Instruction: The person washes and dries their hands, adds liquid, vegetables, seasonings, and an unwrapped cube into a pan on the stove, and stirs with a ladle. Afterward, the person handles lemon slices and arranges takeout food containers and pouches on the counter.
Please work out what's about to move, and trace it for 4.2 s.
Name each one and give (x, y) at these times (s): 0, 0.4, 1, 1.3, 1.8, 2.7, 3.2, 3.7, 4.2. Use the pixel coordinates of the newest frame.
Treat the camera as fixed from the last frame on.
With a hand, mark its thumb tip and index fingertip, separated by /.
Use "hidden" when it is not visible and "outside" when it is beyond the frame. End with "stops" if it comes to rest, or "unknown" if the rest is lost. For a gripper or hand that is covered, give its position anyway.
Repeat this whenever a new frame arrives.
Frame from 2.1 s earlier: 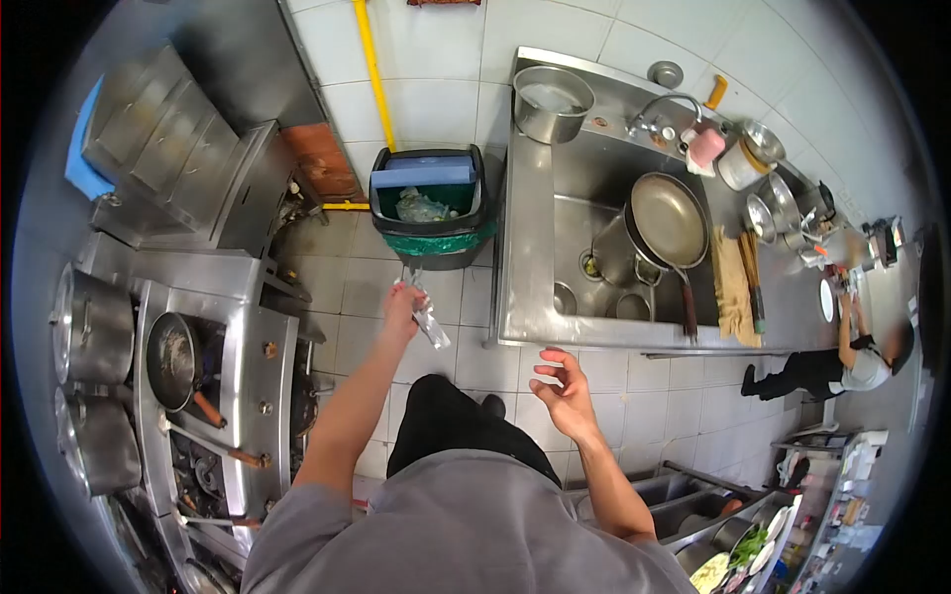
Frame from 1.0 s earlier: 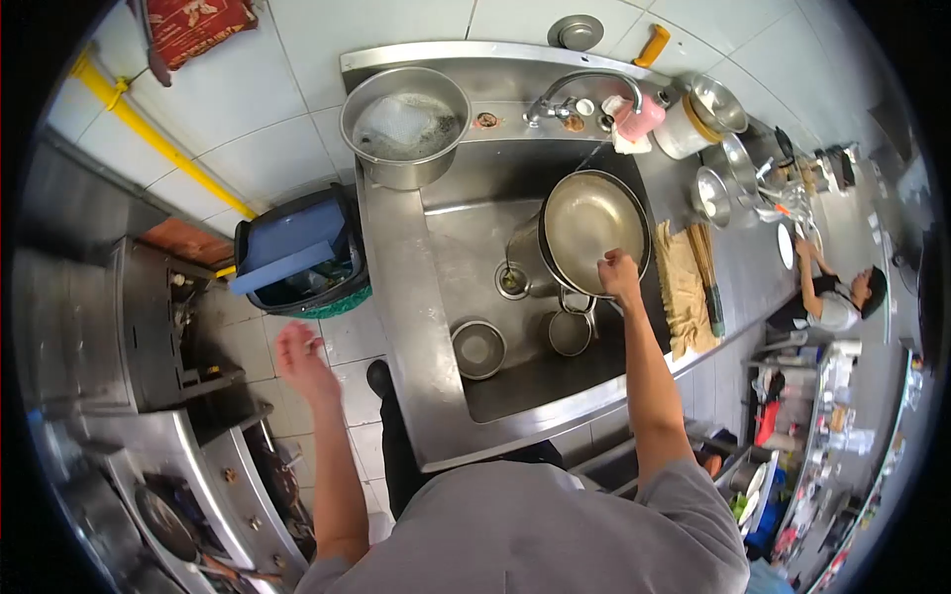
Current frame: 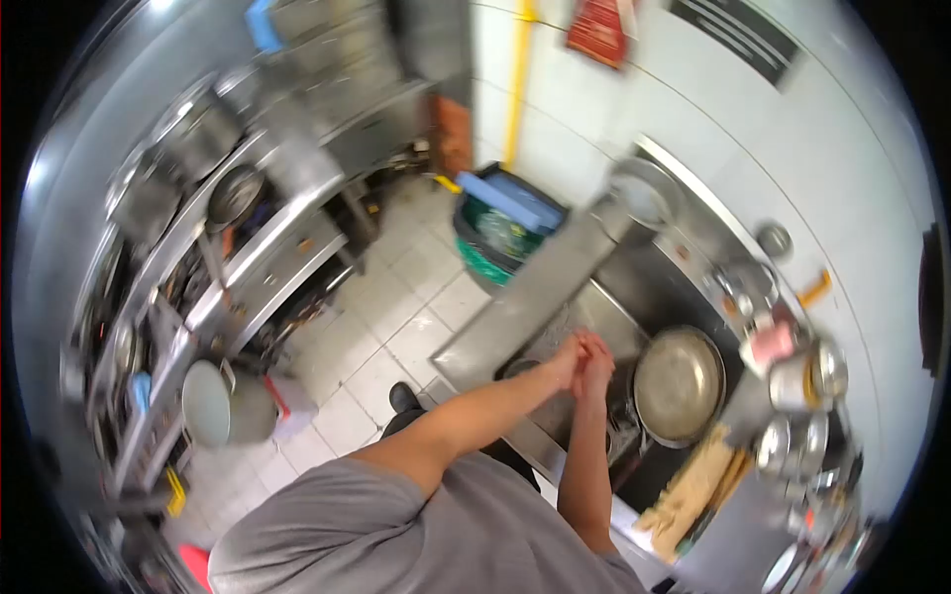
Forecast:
left hand: (590, 338)/(599, 342) (482, 284)/(479, 298) (256, 526)/(258, 523) (298, 578)/(310, 580) (201, 561)/(195, 564) unknown
right hand: (589, 335)/(590, 329) (589, 294)/(586, 297) (275, 303)/(271, 304) (252, 375)/(254, 372) (166, 502)/(159, 499) unknown

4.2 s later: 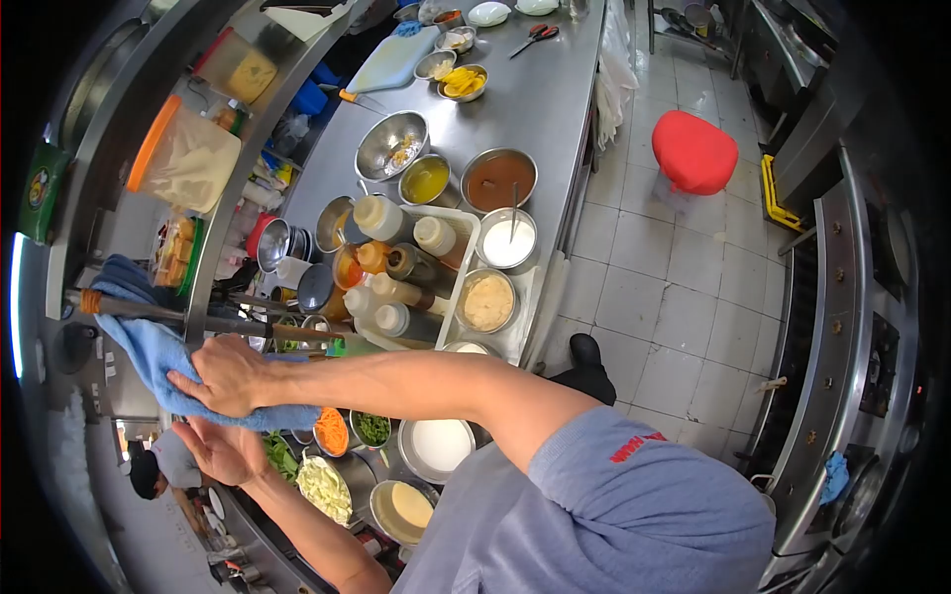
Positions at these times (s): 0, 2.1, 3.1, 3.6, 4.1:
long steel ladle with wooden grip: hidden (787, 577) outside outside outside
left hand: (175, 422)/(179, 372) (872, 284)/(870, 273) outside outside outside
right hand: (178, 374)/(220, 379) (753, 590)/outside outside outside outside

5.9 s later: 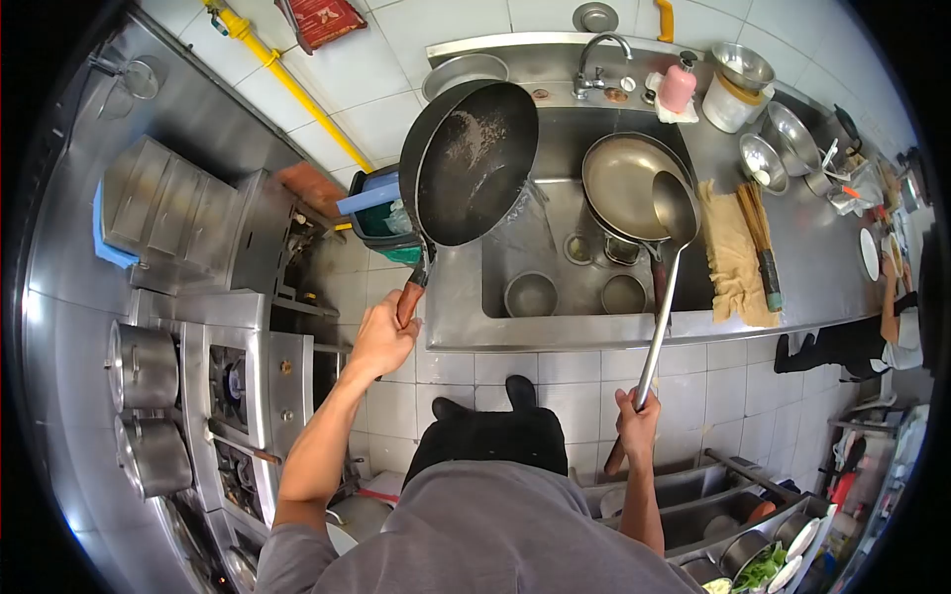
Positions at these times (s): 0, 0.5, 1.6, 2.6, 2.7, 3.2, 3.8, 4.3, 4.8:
long steel ladle with wooden grip: (664, 312) (631, 283) (325, 551) (334, 578) (332, 582) (330, 571) (348, 558) (327, 581) (331, 572)
black wok with wooden handle: (468, 163) (472, 153) outside outside outside outside outside outside outside
left hand: (415, 320)/(407, 309) (379, 335)/(370, 320) outside outside outside outside outside outside outside
right hand: (621, 389)/(631, 400) (589, 376)/(602, 383) (366, 560)/(374, 554) (340, 570)/(342, 571) (339, 573)/(341, 573) (342, 562)/(339, 554) (353, 551)/(355, 549) (332, 571)/(334, 571) (342, 560)/(338, 552)

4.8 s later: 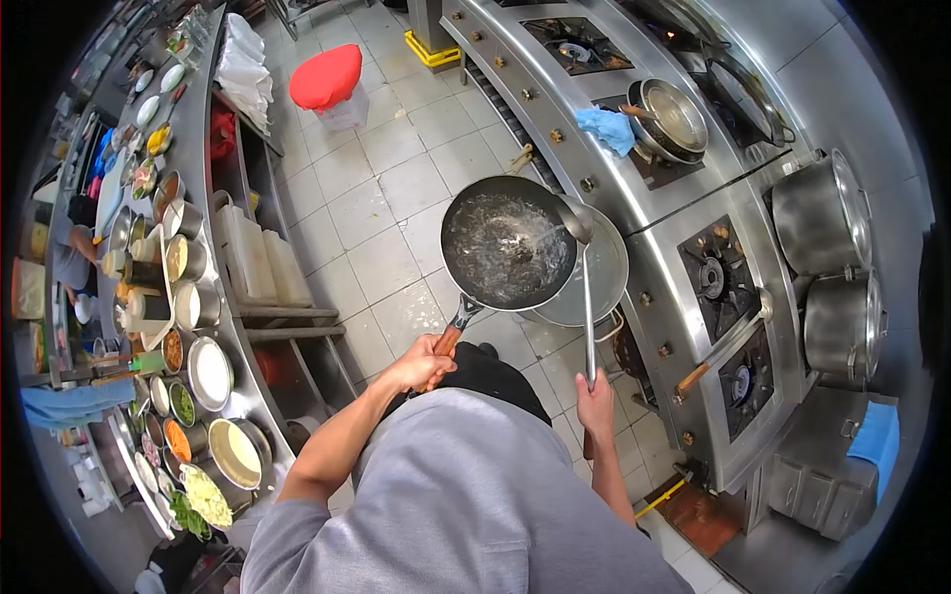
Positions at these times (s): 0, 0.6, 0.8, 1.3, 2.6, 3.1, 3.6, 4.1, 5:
long steel ladle with wooden grip: (587, 312) (589, 297) (579, 313) (583, 333) (582, 322) (574, 305) (521, 178) (550, 67) (563, 8)
black wok with wooden handle: (508, 242) (459, 253) (464, 255) (476, 257) (509, 224) (481, 179) (493, 117) (538, 33) (589, 34)
left hand: (456, 364)/(449, 353) (424, 382)/(416, 375) (427, 386)/(419, 378) (427, 384)/(421, 373) (453, 351)/(446, 339) (411, 284)/(407, 273) (408, 190)/(408, 181) (464, 64)/(463, 61) (513, 24)/(518, 42)
right hand: (581, 373)/(589, 381) (572, 350)/(578, 354) (576, 343)/(584, 346) (582, 357)/(581, 370) (578, 348)/(582, 356) (566, 338)/(560, 348) (506, 220)/(496, 232) (509, 95)/(517, 105) (518, 13)/(521, 16)

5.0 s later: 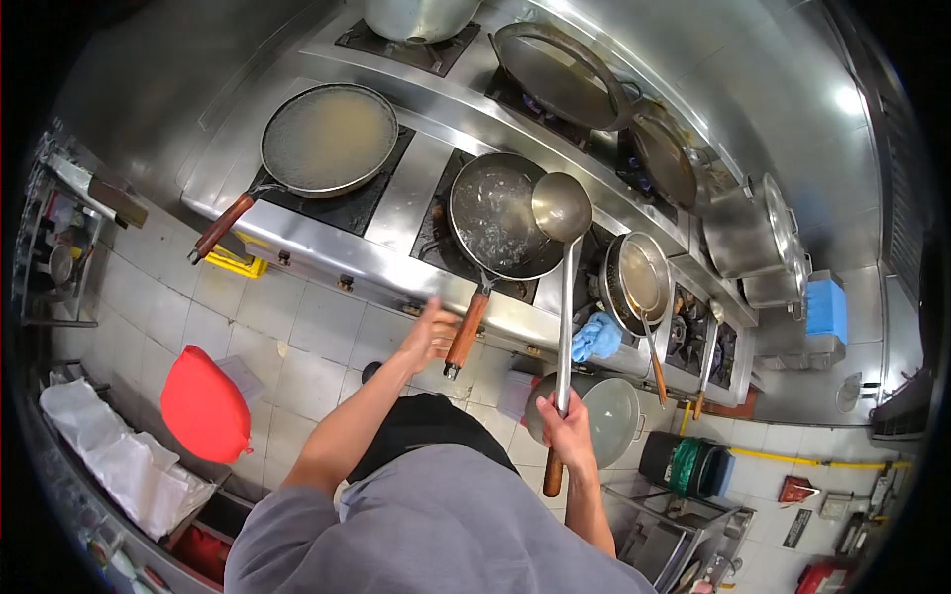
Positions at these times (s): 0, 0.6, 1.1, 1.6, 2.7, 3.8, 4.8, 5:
long steel ladle with wooden grip: (566, 319) (580, 319) (573, 319) (537, 355) (558, 342) (585, 317) (605, 304) (583, 304)
small steel bowl: hidden hidden hidden outside outside (539, 209) (582, 205) (536, 203)
chopped green vegetables and meat: hidden hidden hidden outside outside (506, 196) (503, 235) (503, 235)
stove burner knob: (412, 309) (401, 306) (472, 373) hidden hidden hidden hidden hidden
left hand: (438, 300)/(455, 315) (396, 308)/(409, 313) (307, 500)/(309, 500) outside outside (490, 196)/(486, 198) (530, 227)/(540, 211) (485, 212)/(479, 221)
right hand: (542, 397)/(554, 405) (550, 395)/(559, 403) (546, 362)/(552, 361) (499, 383)/(505, 382) (544, 382)/(548, 382) (601, 380)/(605, 367) (618, 356)/(624, 338) (602, 353)/(608, 334)

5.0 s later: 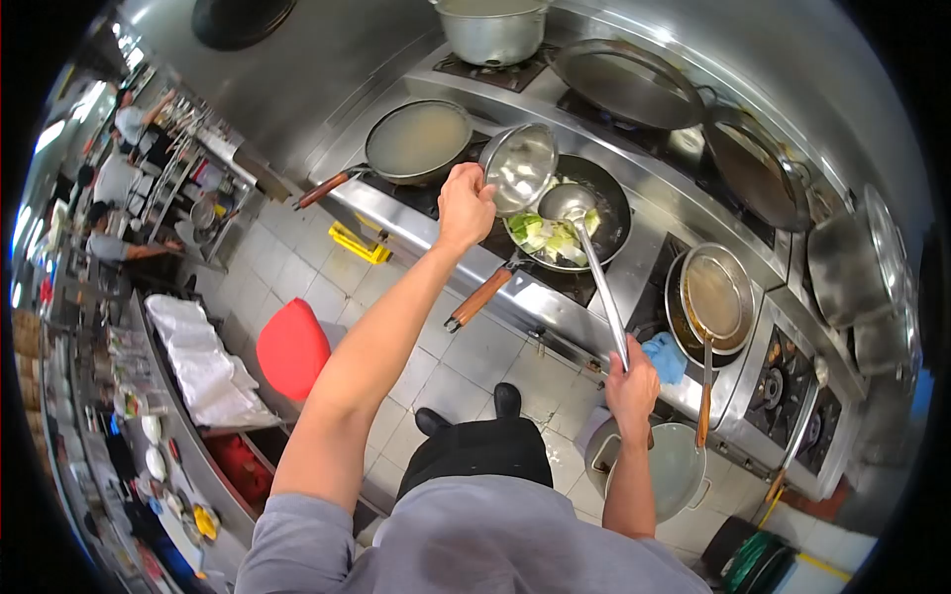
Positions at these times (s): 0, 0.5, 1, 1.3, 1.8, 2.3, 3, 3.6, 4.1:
long steel ladle with wooden grip: (603, 293) (576, 319) (281, 380) (250, 417) (241, 462) (265, 522) (268, 574) outside outside
small steel bowl: (517, 168) (318, 333) (236, 516) (237, 562) stops
left hand: (486, 182)/(476, 187) (306, 371)/(308, 377) (236, 533)/(239, 531) (240, 548)/(240, 548) outside outside outside outside outside
right hand: (620, 354)/(633, 335) (558, 362)/(567, 384) (320, 430)/(333, 433) (297, 458)/(305, 456) (286, 479)/(287, 471) (318, 541)/(319, 536) (309, 586)/(314, 581) outside outside

